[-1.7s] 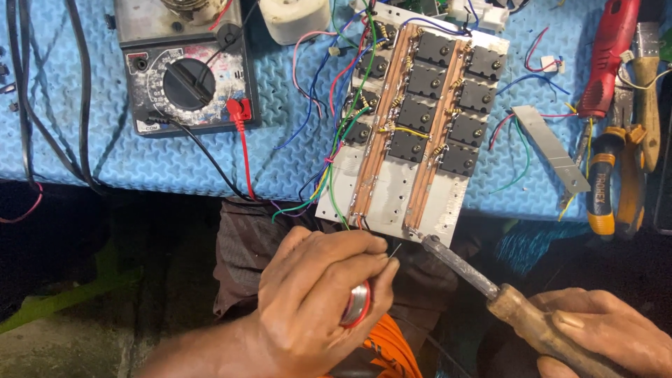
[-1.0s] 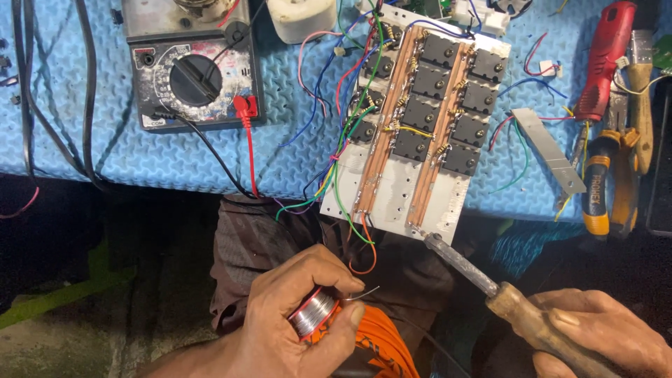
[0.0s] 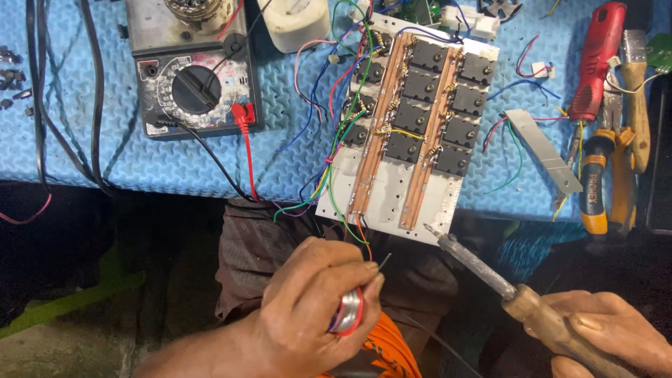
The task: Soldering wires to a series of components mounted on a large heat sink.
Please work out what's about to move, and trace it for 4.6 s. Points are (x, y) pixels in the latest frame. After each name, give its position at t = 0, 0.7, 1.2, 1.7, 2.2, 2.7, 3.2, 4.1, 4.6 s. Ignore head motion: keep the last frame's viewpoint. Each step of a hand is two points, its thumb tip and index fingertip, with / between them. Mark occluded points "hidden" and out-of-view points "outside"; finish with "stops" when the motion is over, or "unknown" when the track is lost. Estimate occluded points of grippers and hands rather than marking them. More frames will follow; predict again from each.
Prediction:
soldering iron with wooden handle: (523, 303) (509, 300) (505, 298) (506, 299) (505, 299) (505, 297) (502, 297) (503, 300) (556, 309)
red and blue solder spool: (348, 311) (382, 287) (382, 285) (382, 282) (381, 283) (385, 280) (358, 307) (353, 319) (357, 329)
left hand: (378, 280)/(370, 271) (403, 249)/(393, 245) (400, 247)/(391, 244) (402, 246)/(392, 244) (401, 245)/(391, 243) (403, 243)/(393, 241) (392, 270)/(384, 268) (392, 290)/(382, 289) (396, 299)/(387, 292)
right hand: (553, 367)/(567, 310) (560, 369)/(556, 307) (526, 351)/(523, 331) (543, 335)/(531, 305) (542, 355)/(533, 319) (535, 348)/(543, 303) (535, 358)/(546, 305) (530, 352)/(547, 301) (569, 341)/(570, 357)

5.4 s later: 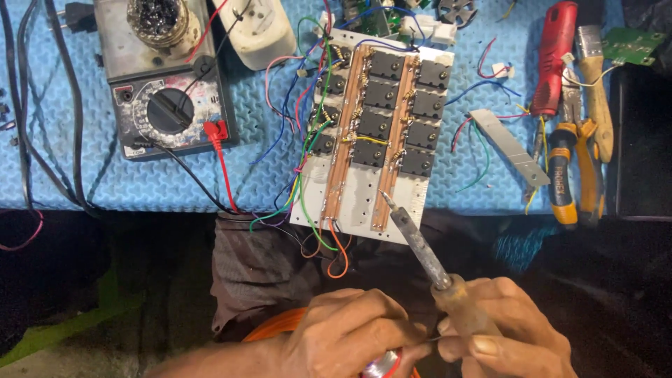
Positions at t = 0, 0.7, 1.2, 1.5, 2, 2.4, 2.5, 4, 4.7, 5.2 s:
soldering iron with wooden handle: (449, 291) (533, 285) (495, 296) (486, 296) (481, 293) (481, 289) (480, 289) (476, 289) (476, 288) (501, 301)
red and blue solder spool: (381, 365) (352, 306) (351, 292) (352, 291) (353, 290) (354, 289) (354, 288) (341, 311) stops
left hand: (424, 344)/(419, 335) (376, 260)/(367, 262) (371, 246)/(362, 252) (371, 245)/(364, 251) (371, 245)/(362, 250) (371, 244)/(364, 247) (370, 244)/(364, 247) (365, 266)/(356, 271) stops
right hand: (453, 350)/(455, 347) (565, 337)/(588, 322) (510, 340)/(542, 301) (508, 348)/(530, 299) (507, 330)/(526, 302) (515, 326)/(522, 298) (518, 330)/(522, 298) (513, 328)/(512, 295) (512, 330)/(513, 295) (532, 352)/(543, 309)

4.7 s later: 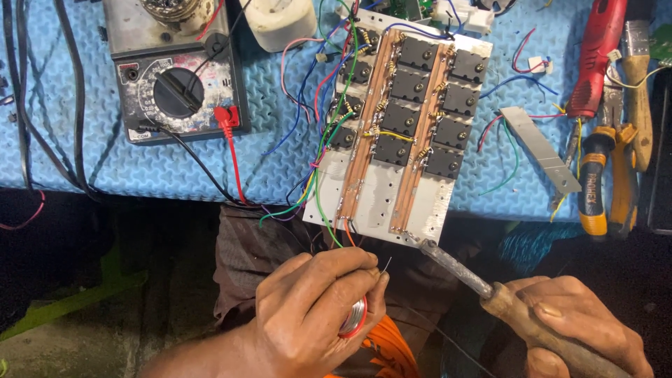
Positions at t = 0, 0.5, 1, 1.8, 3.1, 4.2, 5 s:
soldering iron with wooden handle: (499, 299) (526, 316) (565, 311) (640, 328) (618, 337) (608, 333) (504, 298)
red and blue solder spool: (354, 316) (353, 319) (366, 350) (467, 257) (502, 169) (491, 157) (491, 157)
short red wire: (485, 129) (485, 129) (485, 129) (485, 129) hidden (437, 271) (438, 322)
left hand: (382, 273)/(373, 278) (383, 274)/(376, 278) (413, 313)/(401, 311) (508, 235)/(520, 181) (545, 110)/(514, 109) (446, 297)/(471, 280) (452, 336)/(438, 336)
right hand: (537, 348)/(540, 311) (557, 372)/(574, 328) (570, 370)/(623, 358) (609, 367)/outside (589, 370)/outside (582, 376)/outside (468, 346)/(535, 372)

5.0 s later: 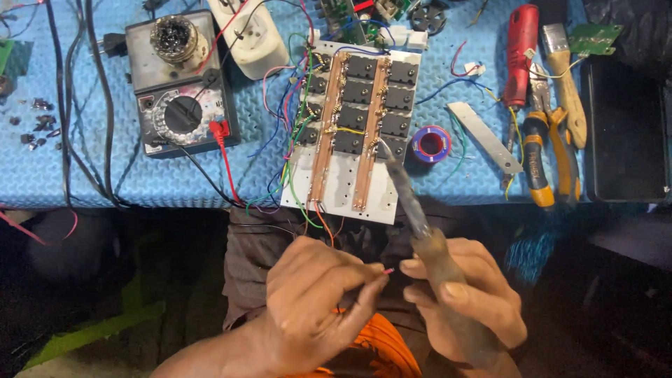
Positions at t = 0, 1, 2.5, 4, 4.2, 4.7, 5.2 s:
soldering iron with wooden handle: (429, 246) (488, 235) (482, 256) (457, 260) stops
short red wire: (382, 274) (356, 230) (358, 227) (346, 238) (345, 239) (344, 243) (343, 246)
left hand: (383, 275)/(375, 279) (353, 222)/(343, 237) (358, 217)/(347, 234) (351, 213)/(343, 234) stops
right hand: (408, 293)/(450, 297) (486, 289)/(516, 273) (488, 315)/(493, 291) (489, 299)/(491, 262) (487, 298)/(492, 263) (485, 301)/(489, 265) (490, 307)/(488, 267)

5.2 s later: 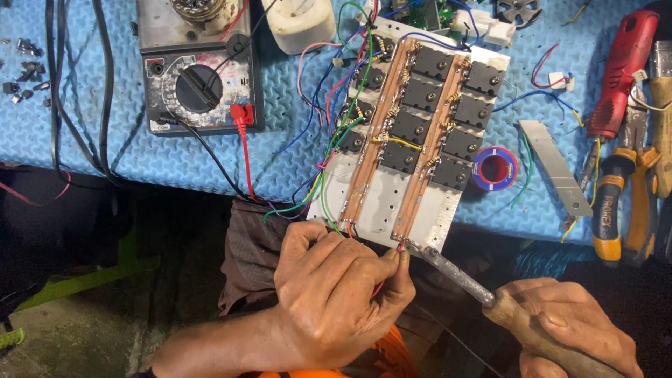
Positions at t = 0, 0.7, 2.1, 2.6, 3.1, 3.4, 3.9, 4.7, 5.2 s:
soldering iron with wooden handle: (500, 308) (502, 309) (528, 319) outside (618, 197) outside outside (623, 372) (598, 377)
short red wire: (383, 280) (383, 281) (384, 283) (388, 283) (382, 288) (381, 290) (390, 290) (399, 290) (396, 280)
short green wire: (529, 168) (529, 168) (529, 168) (529, 168) (529, 168) (572, 191) (581, 268) (497, 289) (469, 296)
left hand: (404, 249)/(390, 271) (405, 247)/(391, 268) (406, 247)/(392, 274) (421, 251)/(407, 276) (418, 259)/(402, 281) (419, 272)/(403, 282) (459, 311)/(465, 311) (368, 370)/(405, 331) (368, 335)/(399, 300)
right hand: (539, 370)/(544, 323) (532, 361)/(548, 323) (568, 376)/(580, 335) (584, 287)/(643, 320) (521, 208)/(566, 224) (585, 228)/(646, 260) (607, 306)/outside (519, 316)/(623, 371) (487, 332)/outside

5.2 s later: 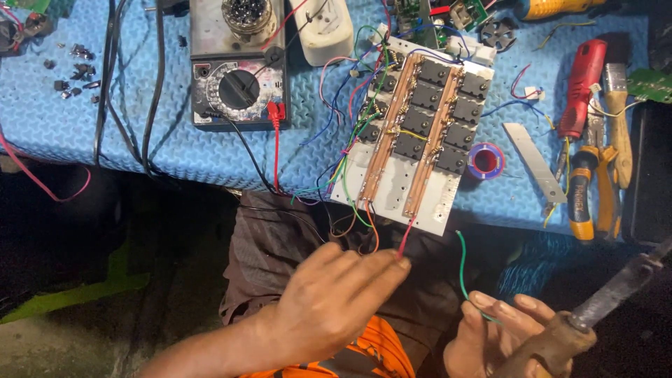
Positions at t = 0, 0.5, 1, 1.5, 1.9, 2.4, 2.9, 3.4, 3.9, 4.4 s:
soldering iron with wooden handle: (572, 331) (493, 335) (535, 306) (496, 240) (532, 248) (583, 281) (563, 284) (563, 285) (543, 291) (521, 282)
short green wire: (462, 278) (402, 280) (402, 265) (415, 307) (408, 281) (397, 233) stops
left hand: (381, 288)/(405, 263) (422, 305)/(408, 262) (389, 265)/(385, 271) (412, 313)/(405, 305) (400, 285)/(395, 282) (393, 230)/(382, 243) (401, 228)/(389, 237) (399, 221)/(388, 230) (400, 228)/(390, 235) (401, 226)/(388, 239)
right hand: (479, 305)/(526, 336) (406, 319)/(447, 314) (450, 299)/(468, 299) (435, 296)/(515, 294) (519, 302)/(476, 265) (557, 325)/(593, 312) (565, 287)/(559, 292) (556, 293)/(553, 290) (560, 343)/(534, 306) (561, 339)/(558, 285)

